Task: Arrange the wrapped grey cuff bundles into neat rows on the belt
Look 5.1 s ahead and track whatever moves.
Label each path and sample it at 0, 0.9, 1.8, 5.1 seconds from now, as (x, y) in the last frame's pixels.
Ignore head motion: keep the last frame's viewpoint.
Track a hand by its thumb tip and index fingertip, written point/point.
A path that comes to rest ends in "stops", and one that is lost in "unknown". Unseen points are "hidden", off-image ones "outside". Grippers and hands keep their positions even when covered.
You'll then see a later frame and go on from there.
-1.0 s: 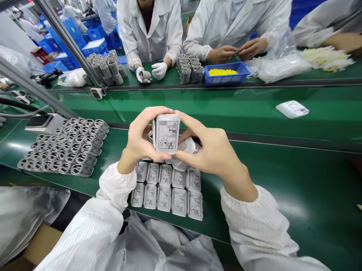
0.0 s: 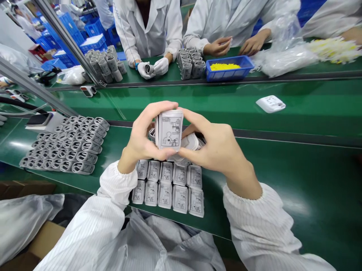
grey rolled cuff: (170, 129) (121, 137) (110, 125) (110, 125)
grey rolled cuff: (148, 132) (148, 132) (148, 132) (158, 129)
grey rolled cuff: (188, 147) (220, 146) (181, 132) (187, 137)
grey rolled cuff: hidden (242, 144) hidden (200, 139)
left hand: (176, 164)/(173, 108) (123, 134)/(120, 133) (154, 140)/(157, 122) (156, 131)/(156, 123)
right hand: (173, 144)/(172, 108) (213, 127)/(213, 94) (174, 131)/(178, 113) (276, 223)/(249, 188)

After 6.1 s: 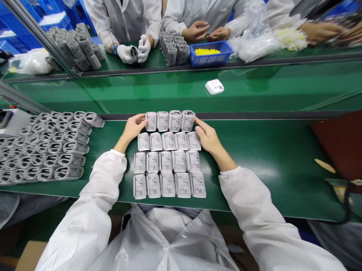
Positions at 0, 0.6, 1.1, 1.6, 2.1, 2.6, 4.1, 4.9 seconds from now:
left hand: (149, 119)/(148, 115) (148, 123)/(149, 117) (150, 122)/(148, 112) (149, 120)/(147, 112) (148, 119)/(147, 112) (149, 119)/(147, 112) (148, 121)/(147, 111) (136, 127)/(136, 126)
right hand: (195, 127)/(190, 115) (193, 129)/(188, 114) (197, 129)/(191, 116) (196, 130)/(190, 117) (195, 129)/(189, 119) (196, 129)/(189, 121) (196, 129)/(188, 119) (205, 123)/(209, 136)

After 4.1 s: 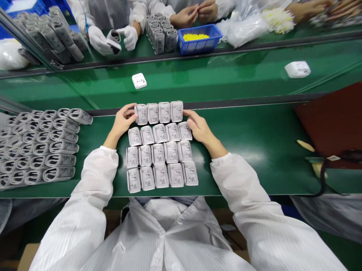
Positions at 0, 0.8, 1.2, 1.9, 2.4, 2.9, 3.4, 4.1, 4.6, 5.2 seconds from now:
left hand: (138, 115)/(136, 105) (126, 122)/(127, 121) (138, 144)/(133, 129) (132, 133)/(132, 128) (135, 138)/(132, 121) (133, 136)/(134, 122) (132, 135)/(134, 121) (132, 136)/(134, 122) (129, 135)/(130, 122) (128, 135)/(129, 122)
right hand: (186, 120)/(179, 111) (194, 113)/(199, 126) (188, 114)/(190, 124) (185, 119)/(190, 126) stops

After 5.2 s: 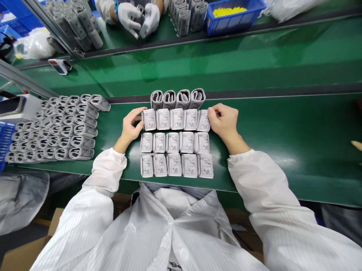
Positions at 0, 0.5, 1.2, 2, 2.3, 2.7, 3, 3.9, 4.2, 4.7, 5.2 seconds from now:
grey rolled cuff: (149, 120) (149, 120) (149, 120) (150, 117) (149, 116) (144, 111) (143, 111) (143, 111) (143, 111) (143, 111) (154, 115)
grey rolled cuff: (163, 119) (163, 119) (163, 119) (162, 117) (164, 118) (171, 121) (169, 123) (96, 116) (98, 116) (98, 114) (98, 112)
grey rolled cuff: (176, 119) (176, 119) (177, 119) hidden hidden hidden (186, 121) (198, 120) (198, 119) (188, 120) (179, 117)
grey rolled cuff: (191, 120) (191, 120) (191, 120) hidden hidden hidden hidden hidden (209, 115) (204, 117) (194, 117)
grey rolled cuff: (204, 120) (204, 121) (203, 121) (207, 111) (207, 111) (207, 111) (209, 111) (231, 105) (225, 109) (217, 114) (209, 116)
left hand: (143, 122)/(145, 108) (143, 121)/(144, 108) (143, 122)/(144, 109) (154, 125)/(151, 105) (148, 122)/(149, 106) (150, 119)/(142, 100) (182, 132)/(179, 113) (105, 115)/(88, 109) (103, 110)/(88, 99) (123, 113)/(116, 100) (158, 123)/(154, 111)
right hand: (207, 109)/(211, 116) (206, 109)/(210, 116) (206, 109)/(211, 116) (168, 124)/(162, 112) (163, 123)/(161, 110) (168, 125)/(168, 107) (165, 131)/(181, 108) (199, 123)/(196, 110) (203, 120)/(203, 105) (201, 120)/(205, 107) (202, 123)/(206, 108)

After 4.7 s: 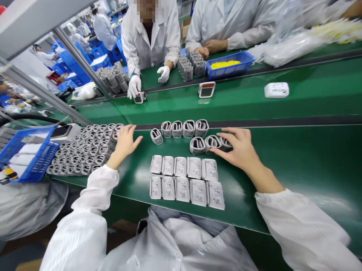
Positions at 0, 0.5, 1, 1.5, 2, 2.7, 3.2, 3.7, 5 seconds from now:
grey rolled cuff: (157, 136) (165, 140) stops
grey rolled cuff: (197, 145) (189, 142) (181, 144) stops
grey rolled cuff: (213, 144) (203, 143) (194, 144) stops
grey rolled cuff: (226, 142) (219, 143) (208, 144) (206, 144) stops
left hand: (140, 137)/(135, 126) (169, 146)/(166, 136) (173, 151)/(171, 139) (167, 143)/(169, 133) (167, 140)/(169, 133) (167, 140)/(169, 132) (164, 138)/(164, 132) (165, 140)/(166, 132) (166, 140)/(167, 132)
right hand: (210, 146)/(213, 135) (211, 149)/(214, 135) (199, 150)/(202, 136) (205, 143)/(207, 134) (205, 143)/(205, 137) (208, 141)/(207, 138) (206, 141)/(210, 141) (207, 141)/(209, 140) (211, 138)/(210, 141)

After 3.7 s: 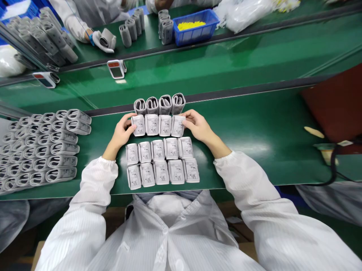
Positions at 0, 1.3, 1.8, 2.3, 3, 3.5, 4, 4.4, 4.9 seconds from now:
grey rolled cuff: (178, 126) (179, 126) (178, 126) (180, 118) stops
grey rolled cuff: (132, 154) (132, 154) (132, 154) (132, 156) (131, 146) stops
grey rolled cuff: (145, 152) (145, 152) (145, 152) (145, 152) (144, 144) stops
grey rolled cuff: (158, 151) (158, 151) (158, 151) (158, 151) (157, 142) stops
grey rolled cuff: (171, 148) (171, 148) (171, 148) (171, 148) (170, 140) stops
left hand: (136, 125)/(136, 116) (137, 125)/(137, 116) (138, 127)/(136, 116) (136, 149)/(130, 148) (124, 134)/(127, 140) stops
right hand: (179, 120)/(180, 119) (182, 116)/(181, 119) (178, 124)/(180, 119) (178, 141)/(189, 143) (183, 130)/(189, 136) stops

